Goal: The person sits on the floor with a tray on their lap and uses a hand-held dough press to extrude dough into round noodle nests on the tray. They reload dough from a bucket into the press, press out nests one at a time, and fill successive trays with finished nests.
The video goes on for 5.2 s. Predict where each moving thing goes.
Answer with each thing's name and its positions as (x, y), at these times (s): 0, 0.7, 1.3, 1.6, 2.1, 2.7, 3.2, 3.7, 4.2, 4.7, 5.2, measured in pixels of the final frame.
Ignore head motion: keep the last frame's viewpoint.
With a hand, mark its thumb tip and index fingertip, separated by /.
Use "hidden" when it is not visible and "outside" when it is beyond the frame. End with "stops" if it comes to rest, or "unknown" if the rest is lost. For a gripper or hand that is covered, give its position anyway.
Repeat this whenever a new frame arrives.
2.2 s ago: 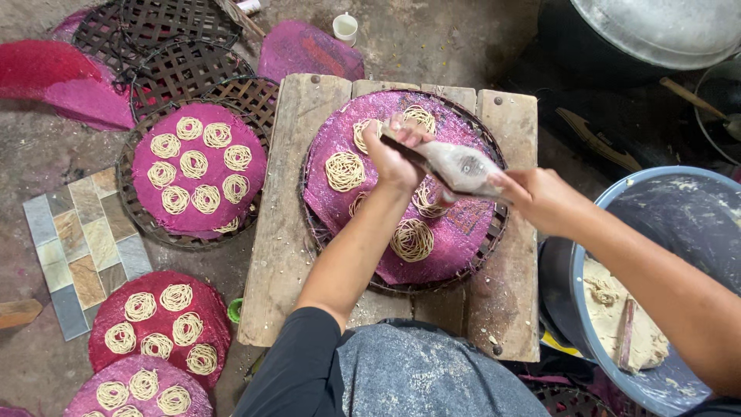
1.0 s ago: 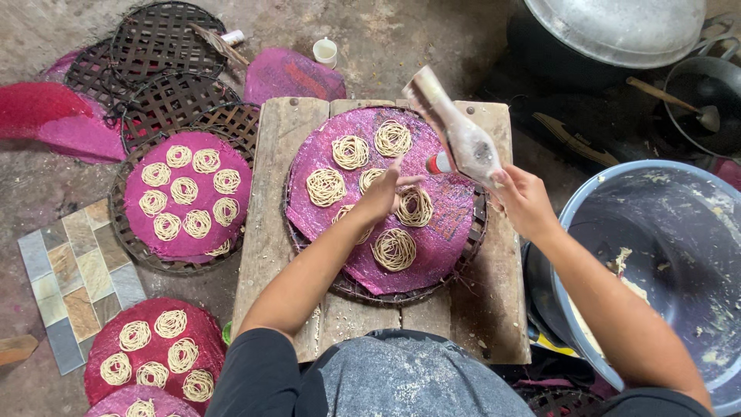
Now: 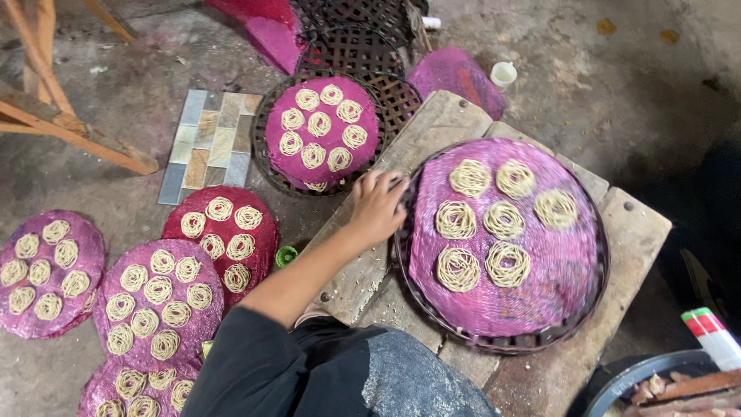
wooden dough press plunger: (709, 409) (483, 386) outside outside outside outside outside (672, 389) (594, 249) (623, 205) (597, 273)
wooden dough press barrel with red nozzle: (716, 382) (468, 343) (432, 343) (532, 367) (633, 403) (632, 406) (637, 391) (583, 367) (526, 261) (544, 256) (518, 283)
woven tray with shiny pink mat: (501, 243) (495, 265) stops
wooden dough stick: outside outside outside outside outside outside outside outside (653, 374) (610, 326) (606, 358)
small lump of dough: hidden hidden hidden hidden hidden hidden outside (607, 394) (550, 275) (564, 255) (536, 297)
left hand: (402, 208)/(408, 179) (488, 381)/(500, 367) (439, 369)/(440, 340) (517, 401)/outside outside outside outside/(637, 416) (582, 388)/(616, 376) (547, 296)/(553, 261) (554, 280)/(567, 242) (515, 270)/(556, 239)
right hand: (740, 392)/(706, 359) outside/(537, 384) outside outside outside outside outside outside outside/(668, 391) (584, 358)/(598, 325) (611, 373)/(600, 353)

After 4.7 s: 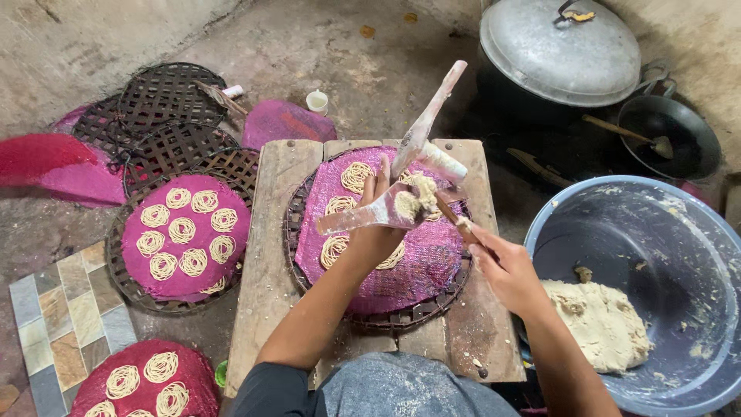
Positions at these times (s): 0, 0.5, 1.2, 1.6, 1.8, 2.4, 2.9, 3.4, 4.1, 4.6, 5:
wooden dough press plunger: (417, 141) (440, 194) (426, 220) (365, 168) (436, 175) (405, 174) (388, 164) (388, 164) (471, 251) (402, 284) (450, 230)
wooden dough press barrel with red nozzle: (399, 206) (402, 237) (386, 249) (329, 220) (399, 233) (379, 234) (370, 223) (371, 221) (376, 279) (379, 294) (395, 228)
wooden dough stick: (460, 222) (455, 242) (487, 255) (598, 242) (575, 279) stops
small lump of dough: (415, 197) (415, 238) (395, 250) (330, 219) (403, 231) (384, 234) (374, 222) (374, 220) (381, 279) hidden hidden
left hand: (417, 218)/(405, 187) (394, 230)/(403, 190) (405, 262)/(408, 222) (359, 233)/(360, 219) (416, 234)/(406, 208) (390, 234)/(370, 185) (389, 223)/(367, 182) (373, 211)/(352, 172) (393, 302)/(396, 270) (395, 317)/(397, 293) (318, 263)/(286, 236)
right hand: (471, 256)/(464, 228) (478, 252)/(470, 244) (427, 266)/(424, 251) (586, 257)/(586, 235) (478, 287)/(476, 267) (425, 249)/(393, 228) (411, 245)/(374, 236) (403, 254)/(379, 222) (477, 251)/(477, 212) (412, 306)/(430, 234) (438, 302)/(411, 260)

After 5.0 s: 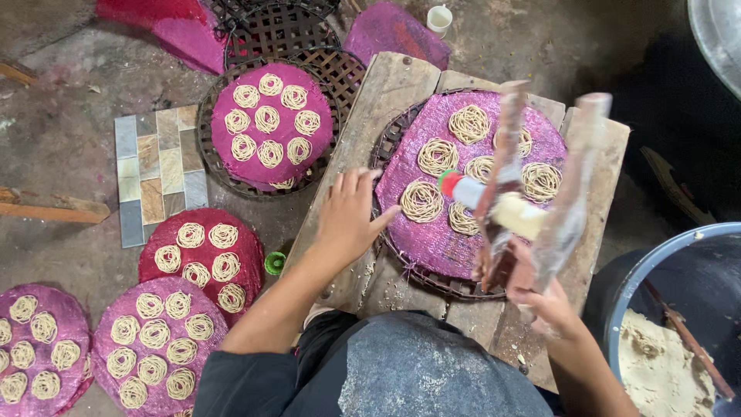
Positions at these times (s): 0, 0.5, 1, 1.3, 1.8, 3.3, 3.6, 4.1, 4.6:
wooden dough press plunger: (558, 229) (699, 252) (562, 258) (524, 225) (520, 223) (486, 211) (455, 214) (460, 212) (470, 202)
wooden dough press barrel with red nozzle: (492, 203) (615, 211) (513, 273) (488, 237) (486, 235) (453, 229) (428, 226) (433, 224) (441, 212)
left hand: (398, 211)/(376, 171) (382, 144)/(393, 118) (469, 147)/(502, 150) (436, 131)/(455, 140) (432, 128)/(454, 136) (368, 129)/(401, 144) (351, 137)/(378, 155) (353, 139)/(379, 155) (411, 172)/(425, 188)
right hand: (512, 300)/(493, 241) (610, 304)/(600, 242) (600, 291)/(543, 307) (547, 258)/(544, 272) (543, 253)/(530, 291) (521, 235)/(518, 249) (486, 235)/(488, 260) (487, 229)/(491, 253) (498, 223)/(500, 207)

